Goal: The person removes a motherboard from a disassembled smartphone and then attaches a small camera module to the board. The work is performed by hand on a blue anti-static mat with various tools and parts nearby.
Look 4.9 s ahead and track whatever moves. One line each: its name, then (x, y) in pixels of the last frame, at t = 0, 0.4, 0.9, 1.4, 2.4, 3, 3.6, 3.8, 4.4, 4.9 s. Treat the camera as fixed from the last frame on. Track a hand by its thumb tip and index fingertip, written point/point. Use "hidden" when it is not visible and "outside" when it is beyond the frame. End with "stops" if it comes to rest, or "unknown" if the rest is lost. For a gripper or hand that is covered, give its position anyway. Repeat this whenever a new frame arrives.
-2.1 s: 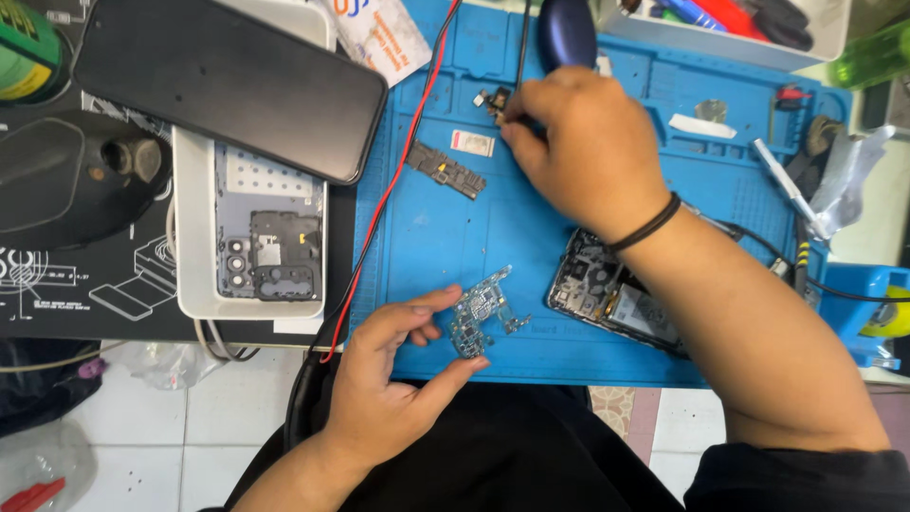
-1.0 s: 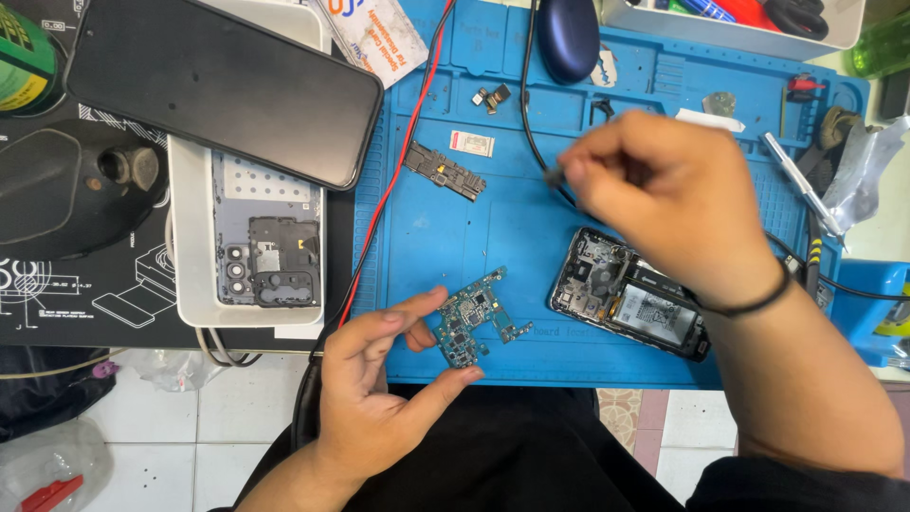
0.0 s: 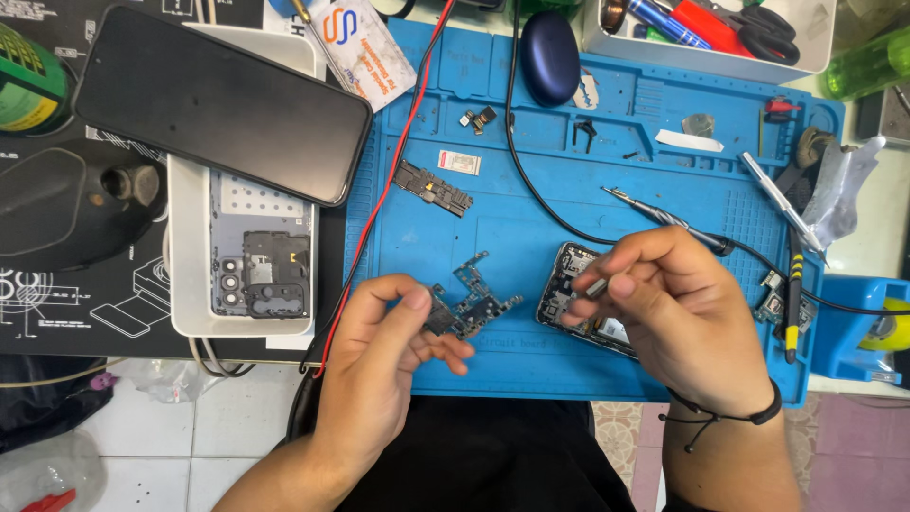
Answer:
blue phone motherboard: (466, 306) (506, 338) (535, 357) (554, 354) (548, 359) (553, 370) (554, 392) (554, 396) (551, 426) (555, 438)
large square camera module: (596, 289) (553, 313) (625, 367) (595, 350) (580, 364) (584, 386) (595, 398) (596, 400) (602, 424) (601, 431)
left hand: (413, 300)/(429, 294) (464, 321)/(479, 315) (493, 343)/(507, 334) (517, 339)/(530, 332) (559, 384)/(567, 354) (567, 395)/(576, 373) (578, 416)/(575, 397) (578, 423)/(580, 399) (578, 439)/(577, 420) (580, 448)/(579, 429)
right hand: (622, 278)/(612, 265) (591, 325)/(596, 296) (617, 395)/(634, 392) (604, 367)/(610, 353) (588, 374)/(598, 337) (595, 391)/(605, 351) (593, 413)/(609, 377) (595, 416)/(612, 383) (597, 433)/(619, 401) (596, 437)/(618, 408)

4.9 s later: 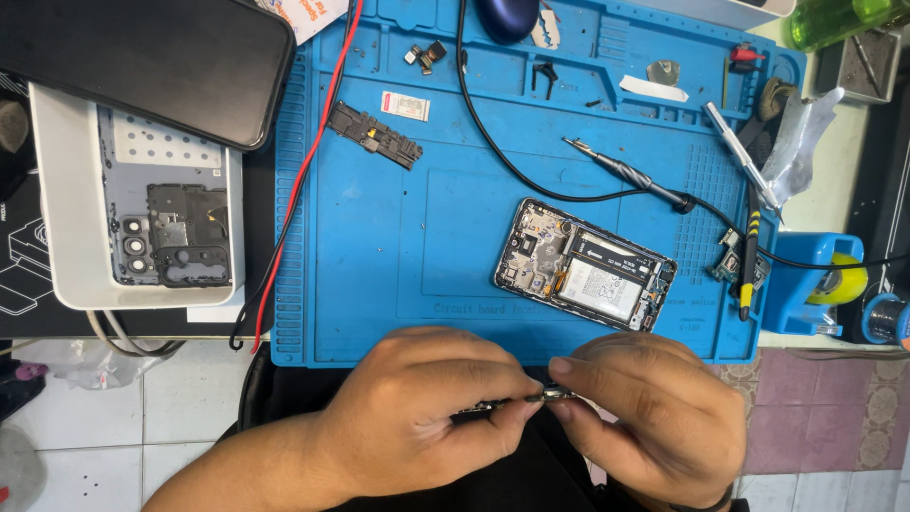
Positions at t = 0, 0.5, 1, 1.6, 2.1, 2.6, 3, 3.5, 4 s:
blue phone motherboard: (503, 402) (498, 401) (492, 384) (492, 390) (417, 311) (390, 305) (374, 290) (382, 274) (377, 269)
large square camera module: (555, 393) (546, 391) (544, 381) (540, 381) (464, 299) (436, 288) (421, 271) (424, 253) (417, 249)
small camera module with silver connector: (435, 51) (435, 51) (435, 51) (435, 51) (435, 51) (426, 56) (419, 59) (511, 212) (468, 185)
left hand: (531, 413)/(530, 392) (520, 415)/(524, 393) (524, 402)/(520, 382) (514, 402)/(512, 385) (451, 325)/(446, 312) (421, 311)/(419, 314) (406, 296)/(410, 299) (406, 281)/(414, 276) (397, 275)/(408, 268)
right hand: (549, 399)/(573, 366) (543, 398)/(561, 363) (547, 387)/(576, 363) (560, 396)/(586, 364) (555, 226)/(564, 197) (441, 70)/(427, 48) (414, 56)/(420, 38) (516, 210)/(493, 183) (464, 201)/(461, 175)

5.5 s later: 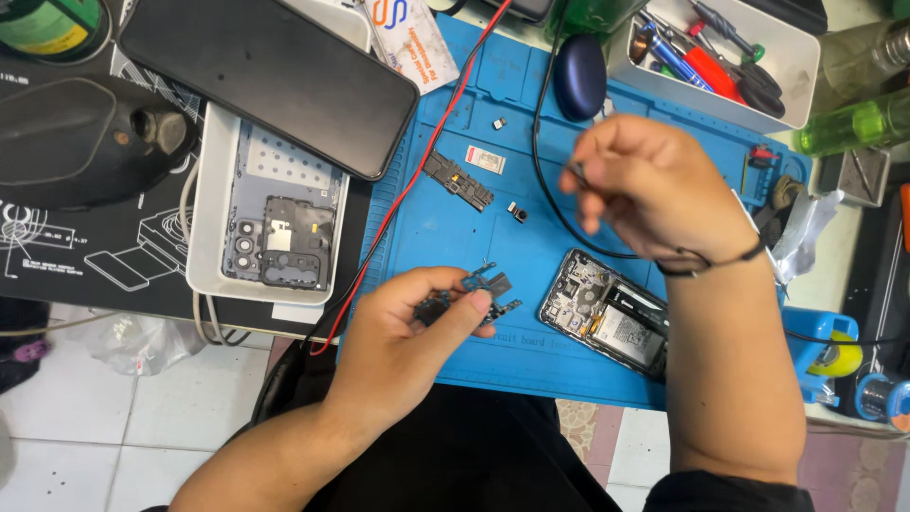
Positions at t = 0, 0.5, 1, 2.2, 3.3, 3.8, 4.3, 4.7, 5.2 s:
blue phone motherboard: (461, 296) (483, 307) (536, 312) (553, 325) (552, 348) (552, 356) (550, 344) (542, 344) (510, 350)
large square camera module: (498, 286) (522, 295) hidden hidden hidden hidden hidden hidden (547, 352)
small camera module with gold flex: (577, 172) (609, 265) (565, 302) (562, 321) (566, 345) (566, 355) (559, 341) (553, 340) (525, 336)
left hand: (482, 307)/(487, 299) (507, 313)/(514, 308) (552, 316)/(563, 312) (570, 338)/(571, 323) (571, 356)/(573, 336) (572, 363)/(568, 347) (564, 358)/(565, 294) (555, 355)/(530, 259) (528, 350)/(500, 268)
right hand: (596, 161)/(588, 161) (623, 267)/(613, 245) (593, 317)/(597, 289) (599, 331)/(617, 315) (595, 359)/(619, 339) (597, 368)/(625, 345) (593, 354)/(612, 327) (590, 357)/(602, 324) (583, 150)/(581, 128)

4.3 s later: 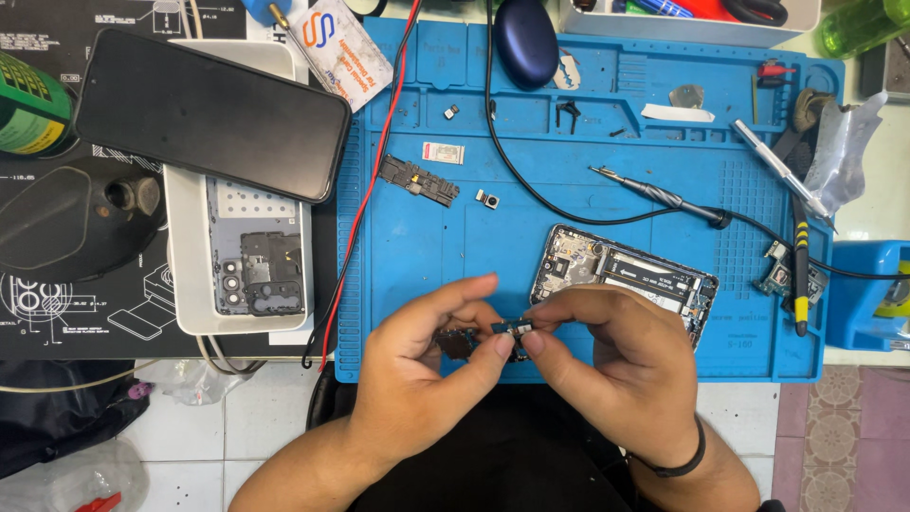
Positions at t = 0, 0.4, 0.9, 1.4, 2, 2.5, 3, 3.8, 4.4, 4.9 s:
blue phone motherboard: (486, 338) (474, 341) (448, 351) (449, 320) (459, 311) (470, 305) (482, 307) (514, 322) (534, 312) (527, 303)
large square camera module: hidden hidden (486, 347) (474, 305) (486, 301) (496, 290) (511, 298) (546, 356) (567, 338) (564, 328)
small camera module with gold flex: (522, 330) (512, 330) (482, 334) (459, 295) (472, 290) (477, 282) (494, 290) hidden hidden hidden
small black camera module: (492, 107) (492, 107) (492, 107) (526, 169) (573, 257) (569, 296) (559, 297) (605, 358) (603, 320) (732, 393)
left hand: (505, 351)/(496, 285) (496, 349)/(452, 256) (467, 348)/(428, 270) (437, 319)/(405, 248) (455, 316)/(420, 249) (470, 315)/(442, 246) (486, 323)/(482, 270) (493, 338)/(496, 287) (503, 338)/(501, 288) (503, 334)/(491, 283)
right hand: (534, 343)/(547, 312) (526, 347)/(531, 311) (504, 128)/(493, 106) (489, 106)/(490, 98) (581, 261)/(568, 238) (581, 312)/(575, 282) (576, 299)/(560, 278) (611, 370)/(611, 352) (616, 337)/(623, 310) (772, 394)/(769, 391)

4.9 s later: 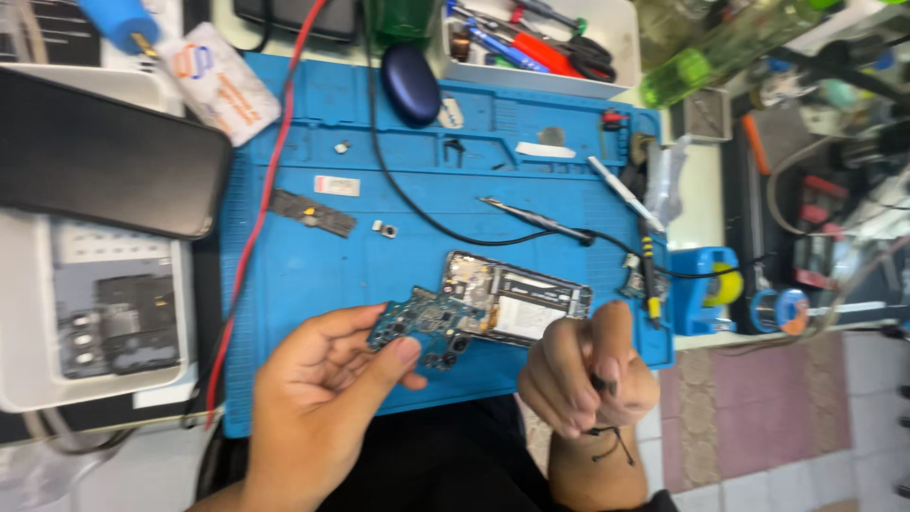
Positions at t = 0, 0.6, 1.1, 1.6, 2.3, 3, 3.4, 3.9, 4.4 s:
blue phone motherboard: (424, 324) (409, 307) (429, 285) (468, 310) (482, 330) (489, 340) (482, 340) (485, 346) (473, 344)
large square camera module: (459, 344) (446, 319) (474, 275) (512, 292) (526, 312) (533, 326) (528, 328) (530, 330) (518, 333)
small black camera module: (603, 384) (535, 379) (447, 332) (484, 322) (497, 340) (502, 352) (499, 353) (494, 353) (489, 354)
left hand: (402, 357)/(388, 309) (383, 342)/(369, 308) (407, 323)/(388, 307) (447, 351)/(425, 327) (465, 370)/(441, 347) (469, 382)/(448, 354) (463, 381)/(442, 354) (466, 388)/(442, 364) (455, 384)/(430, 360)
right hand: (622, 377)/(618, 374) (556, 378)/(553, 372) (464, 343)/(471, 328) (493, 333)/(533, 278) (505, 344)/(533, 308) (507, 355)/(542, 317) (503, 361)/(546, 302) (503, 360)/(537, 300) (491, 359)/(534, 290)

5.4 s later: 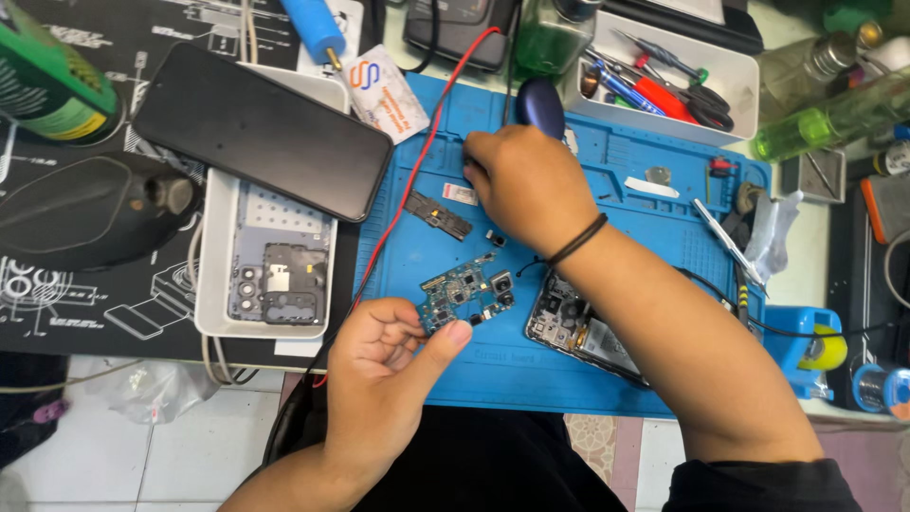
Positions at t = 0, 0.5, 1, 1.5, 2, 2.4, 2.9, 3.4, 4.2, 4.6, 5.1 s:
blue phone motherboard: (462, 292) (463, 290) (494, 283) (515, 293) (526, 309) (537, 315) (546, 334) (543, 337) (550, 360) (548, 374) (572, 363)
large square camera module: (502, 283) (504, 280) (536, 281) (551, 291) (566, 300) (578, 307) (585, 328) (577, 332) (588, 352) (583, 352) (606, 340)
small black camera module: (505, 300) (507, 297) (538, 297) (554, 306) (570, 316) (584, 323) (588, 332) (591, 341) hidden hidden hidden
left hand: (455, 335)/(431, 319) (455, 335)/(430, 315) (489, 328)/(465, 303) (508, 338)/(484, 316) (515, 355)/(488, 334) (535, 363)/(497, 307) (552, 360)/(552, 313) (545, 359)/(536, 312) (551, 386)/(547, 346) (502, 361)/(535, 340) (544, 370)/(544, 323)
right hand: (468, 171)/(471, 158) (491, 168)/(471, 154) (587, 311)/(584, 289) (546, 322)/(544, 296) (560, 320)/(571, 247) (555, 333)/(573, 266) (561, 350)/(591, 276) (561, 361)/(579, 289) (571, 381)/(581, 309) (577, 383)/(581, 318) (594, 364)/(603, 305)

